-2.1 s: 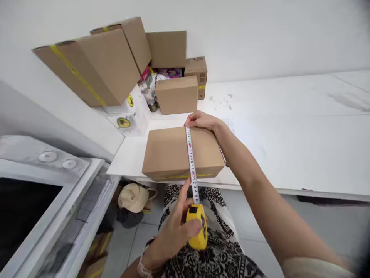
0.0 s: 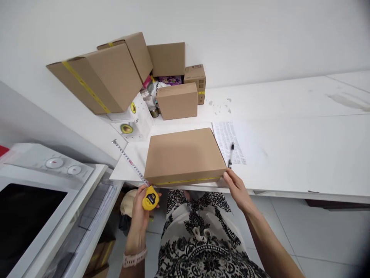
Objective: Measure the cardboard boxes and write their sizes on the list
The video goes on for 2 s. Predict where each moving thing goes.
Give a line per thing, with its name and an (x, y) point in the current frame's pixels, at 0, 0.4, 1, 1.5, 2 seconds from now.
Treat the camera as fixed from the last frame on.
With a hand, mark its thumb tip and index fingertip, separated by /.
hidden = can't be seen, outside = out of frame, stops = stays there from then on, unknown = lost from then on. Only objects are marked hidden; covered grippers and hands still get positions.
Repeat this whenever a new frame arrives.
yellow tape measure: (150, 198) (133, 184) (179, 209) (197, 213) (219, 213)
left hand: (147, 189)/(148, 186) (130, 173)/(135, 168) (184, 185)/(190, 189) (202, 191)/(205, 186) (223, 190)/(216, 177)
right hand: (223, 173)/(218, 166) (228, 157)/(228, 148) (193, 130)/(182, 122) (191, 131)/(181, 127) (191, 131)/(181, 130)

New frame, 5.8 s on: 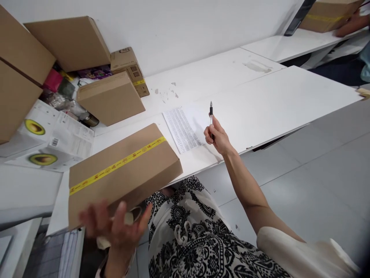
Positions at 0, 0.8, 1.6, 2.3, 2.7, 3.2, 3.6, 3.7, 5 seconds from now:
left hand: (130, 217)/(116, 206) (188, 143)/(195, 142) stops
right hand: (208, 124)/(206, 116) (218, 112)/(199, 116) (197, 134)/(205, 136) stops

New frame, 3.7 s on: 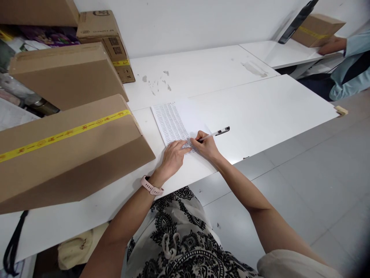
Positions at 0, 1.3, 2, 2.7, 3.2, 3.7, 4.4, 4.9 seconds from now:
medium cardboard box with yellow tape: (74, 154) (74, 154) (74, 154) (74, 154) (74, 154) (74, 154) (74, 154) (73, 179)
yellow tape measure: (26, 210) (26, 210) (26, 210) (26, 210) (26, 210) (26, 210) (31, 218) outside
black and clear pen: (212, 134) (213, 134) (214, 133) (213, 133) (210, 146) (192, 157) stops
left hand: (181, 150)/(191, 149) (181, 150)/(191, 149) (181, 150)/(191, 149) (181, 150)/(191, 149) (180, 150)/(191, 149) (68, 232)/(78, 219) (34, 201)/(34, 192) outside
right hand: (191, 139)/(199, 143) (194, 140)/(201, 142) (195, 139)/(202, 141) (195, 139)/(202, 141) (202, 132)/(200, 131) (206, 134)/(200, 125) (161, 167)/(159, 152) (143, 176)/(145, 145)

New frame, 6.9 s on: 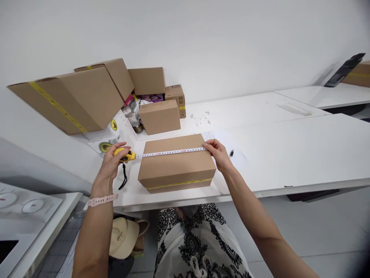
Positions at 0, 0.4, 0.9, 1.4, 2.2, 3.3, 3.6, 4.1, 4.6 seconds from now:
yellow tape measure: (124, 154) (127, 158) (126, 158) (126, 159) (127, 161) (196, 225) (200, 229) (197, 230) (194, 209)
left hand: (130, 149)/(127, 144) (134, 153)/(134, 152) (133, 154)/(134, 156) (133, 155)/(133, 157) (135, 160)/(140, 159) (196, 198)/(199, 182) (197, 206)/(193, 181) (194, 213)/(191, 186) (188, 191)/(192, 177)
right hand: (203, 144)/(207, 145) (202, 145)/(205, 144) (201, 145)/(205, 144) (201, 145)/(205, 145) (201, 146)/(211, 154) (175, 133)/(185, 133) (178, 138)/(186, 136) stops

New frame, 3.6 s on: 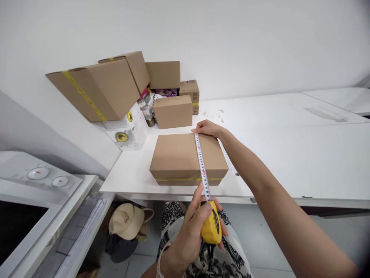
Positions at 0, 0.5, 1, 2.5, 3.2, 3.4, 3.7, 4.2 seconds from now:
medium cardboard box with yellow tape: (188, 159) (188, 159) (188, 159) (188, 159) (197, 154) stops
yellow tape measure: (212, 223) (208, 226) (204, 206) (195, 203) (141, 176) (146, 171) (187, 207) (206, 185)
left hand: (209, 201)/(203, 177) (205, 207)/(201, 182) (200, 186)/(203, 173) (194, 196)/(194, 187) (135, 167)/(141, 163) (142, 160)/(145, 158) (187, 188)/(191, 188) (207, 165)/(207, 173)
right hand: (191, 134)/(199, 132) (191, 135)/(199, 131) (190, 135)/(200, 132) (194, 113)/(200, 113) (232, 164)/(236, 144) (229, 150)/(230, 138) (227, 125)/(219, 123) (198, 126)/(195, 130)

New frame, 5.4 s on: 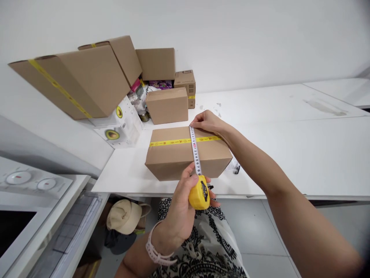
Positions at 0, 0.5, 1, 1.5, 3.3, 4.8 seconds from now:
medium cardboard box with yellow tape: (187, 154) (187, 154) (187, 154) (187, 154) hidden (156, 135)
yellow tape measure: (199, 193) (199, 193) (197, 191) (160, 210) (140, 168) (140, 168)
black and clear pen: (237, 168) (237, 168) (237, 168) (237, 168) (241, 164) (276, 157)
printed paper list: (234, 162) (234, 162) (234, 162) (234, 162) (234, 162) (205, 105)
left hand: (198, 173)/(198, 164) (199, 173)/(199, 164) (196, 174)/(196, 170) (168, 212)/(138, 177) unknown
right hand: (189, 126)/(194, 129) (190, 126)/(194, 128) (192, 114)/(197, 116) (202, 193)/(193, 186) (234, 149)/(238, 150) (272, 159)/(272, 151)

